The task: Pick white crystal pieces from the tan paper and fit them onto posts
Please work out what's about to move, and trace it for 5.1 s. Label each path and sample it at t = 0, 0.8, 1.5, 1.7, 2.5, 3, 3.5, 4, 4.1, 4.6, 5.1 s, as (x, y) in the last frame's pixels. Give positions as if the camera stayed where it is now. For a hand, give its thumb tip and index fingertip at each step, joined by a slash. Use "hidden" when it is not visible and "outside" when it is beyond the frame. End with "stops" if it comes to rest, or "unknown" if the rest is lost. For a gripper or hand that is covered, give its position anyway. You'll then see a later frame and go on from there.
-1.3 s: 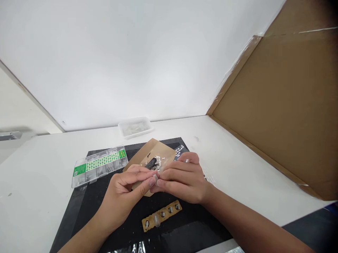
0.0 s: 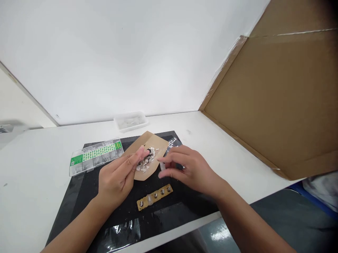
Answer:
clear nail tip: (162, 167) (170, 187) (169, 187) (169, 188) hidden hidden hidden hidden hidden hidden hidden
left hand: (136, 163)/(144, 147) (153, 189)/(161, 184) (159, 192)/(163, 191) (162, 194)/(167, 192) (170, 197)/(171, 191) (170, 193)/(170, 192) (170, 195)/(169, 191) (171, 194)/(168, 194) (171, 195)/(169, 193) (171, 194)/(170, 193) (173, 194)/(172, 188)
right hand: (160, 177)/(158, 164) (168, 200)/(169, 183) (168, 198)/(169, 184) (168, 199)/(168, 183) (169, 194)/(170, 187) (170, 191)/(170, 187) (169, 194)/(172, 188) (173, 194)/(171, 187) stops

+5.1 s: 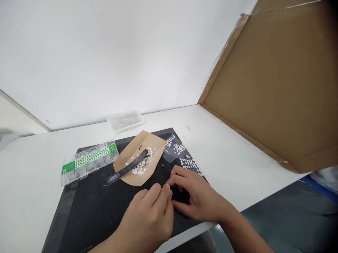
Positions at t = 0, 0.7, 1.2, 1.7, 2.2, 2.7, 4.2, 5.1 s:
black nail file: (127, 169) (127, 169) (127, 169) (127, 169) (127, 169) (127, 169) (127, 169) (134, 161)
clear nail tip: hidden hidden hidden hidden hidden hidden (188, 127) (168, 131)
left hand: (171, 200)/(170, 193) (170, 200)/(170, 195) (170, 199)/(170, 195) (167, 198)/(171, 195) (165, 195)/(168, 191) (131, 167)/(141, 155) (120, 157)/(115, 136) (132, 160)/(132, 158)
right hand: (173, 199)/(170, 192) (173, 198)/(171, 192) (173, 198)/(171, 192) (170, 199)/(169, 191) (170, 199)/(169, 190) (187, 171)/(183, 173) (191, 129)/(191, 126) (171, 132)/(172, 132)

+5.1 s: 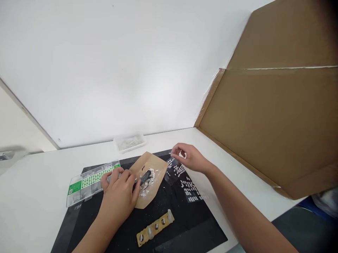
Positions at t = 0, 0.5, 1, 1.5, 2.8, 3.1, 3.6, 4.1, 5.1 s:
clear nail tip: (171, 154) (148, 175) (151, 168) (148, 169) (144, 175) stops
left hand: (138, 181)/(137, 179) (138, 184)/(135, 185) (139, 180)/(141, 176) (141, 182)/(145, 174) (141, 182)/(144, 187) (141, 182)/(144, 188) (142, 181)/(146, 184) (142, 183)/(146, 186) (141, 183)/(145, 178)
right hand: (173, 155)/(173, 155) (152, 178)/(148, 177) (154, 170)/(153, 171) (151, 170)/(153, 173) (149, 171)/(153, 179) (148, 173)/(152, 180) (148, 172)/(153, 180) stops

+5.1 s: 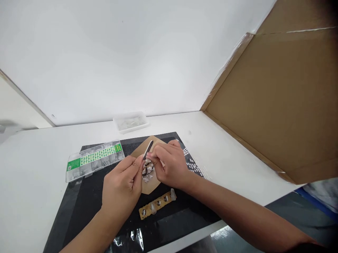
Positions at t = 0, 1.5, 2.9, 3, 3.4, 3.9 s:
clear nail tip: (147, 156) (148, 152) (148, 153) (149, 148) (147, 154) (151, 153)
left hand: (144, 162)/(148, 157) (140, 167)/(146, 155) (141, 169)/(146, 154) (141, 169)/(146, 154) (140, 168)/(146, 153) (142, 162)/(143, 151)

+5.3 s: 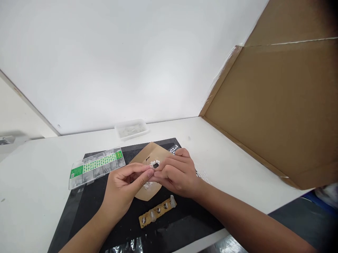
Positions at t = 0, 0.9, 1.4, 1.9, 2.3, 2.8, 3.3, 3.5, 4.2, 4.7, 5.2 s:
clear nail tip: (154, 173) (164, 194) (169, 204) (167, 203) (167, 204) (168, 203) hidden hidden hidden hidden hidden
left hand: (151, 172)/(152, 169) (145, 176)/(155, 167) (152, 192)/(164, 172) (156, 197)/(166, 188) (161, 207)/(167, 206) (165, 211)/(168, 209) (170, 214)/(171, 209) (169, 210)/(166, 209) (169, 214)/(166, 212) (164, 208)/(165, 208) (172, 218)/(166, 211)
right hand: (149, 175)/(164, 177) (162, 214)/(166, 190) (166, 223)/(173, 200) (164, 220)/(171, 199) (164, 218)/(172, 199) (165, 225)/(172, 198) (184, 202)/(182, 193) (186, 201)/(184, 194) (181, 180)/(180, 185) (192, 165)/(189, 145) (199, 151)/(199, 149)

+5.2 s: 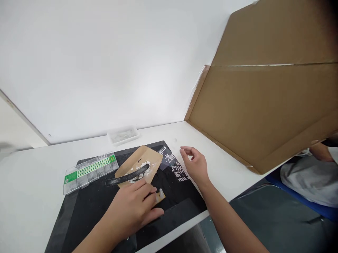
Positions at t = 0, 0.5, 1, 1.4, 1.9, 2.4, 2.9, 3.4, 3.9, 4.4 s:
black nail file: (129, 176) (129, 176) (129, 176) (129, 176) (129, 176) (136, 173) (135, 164) (138, 166) (131, 160) (134, 159)
tan paper with white pieces: (139, 168) (139, 168) (139, 168) (139, 168) (139, 168) (139, 168) (139, 168) (144, 164) (141, 158) (143, 157)
clear nail tip: hidden hidden (172, 147) (174, 144) (151, 147) (145, 156) (148, 155) (176, 137) (178, 140) hidden
left hand: (160, 206)/(155, 201) (139, 175)/(143, 171) (129, 170)/(134, 160) (131, 170)/(133, 165) (135, 172)/(137, 168) (137, 173)/(135, 174) (134, 168)/(135, 164) (143, 184)/(145, 177) (135, 174)/(137, 173) (136, 172)/(140, 172)
right hand: (182, 149)/(182, 149) (179, 150)/(176, 145) (174, 147)/(174, 149) (175, 144)/(175, 145) (155, 146)/(151, 144) (149, 157)/(144, 156) (149, 156)/(150, 158) (176, 137)/(178, 139) (180, 137)/(180, 143) (174, 157)/(176, 155)

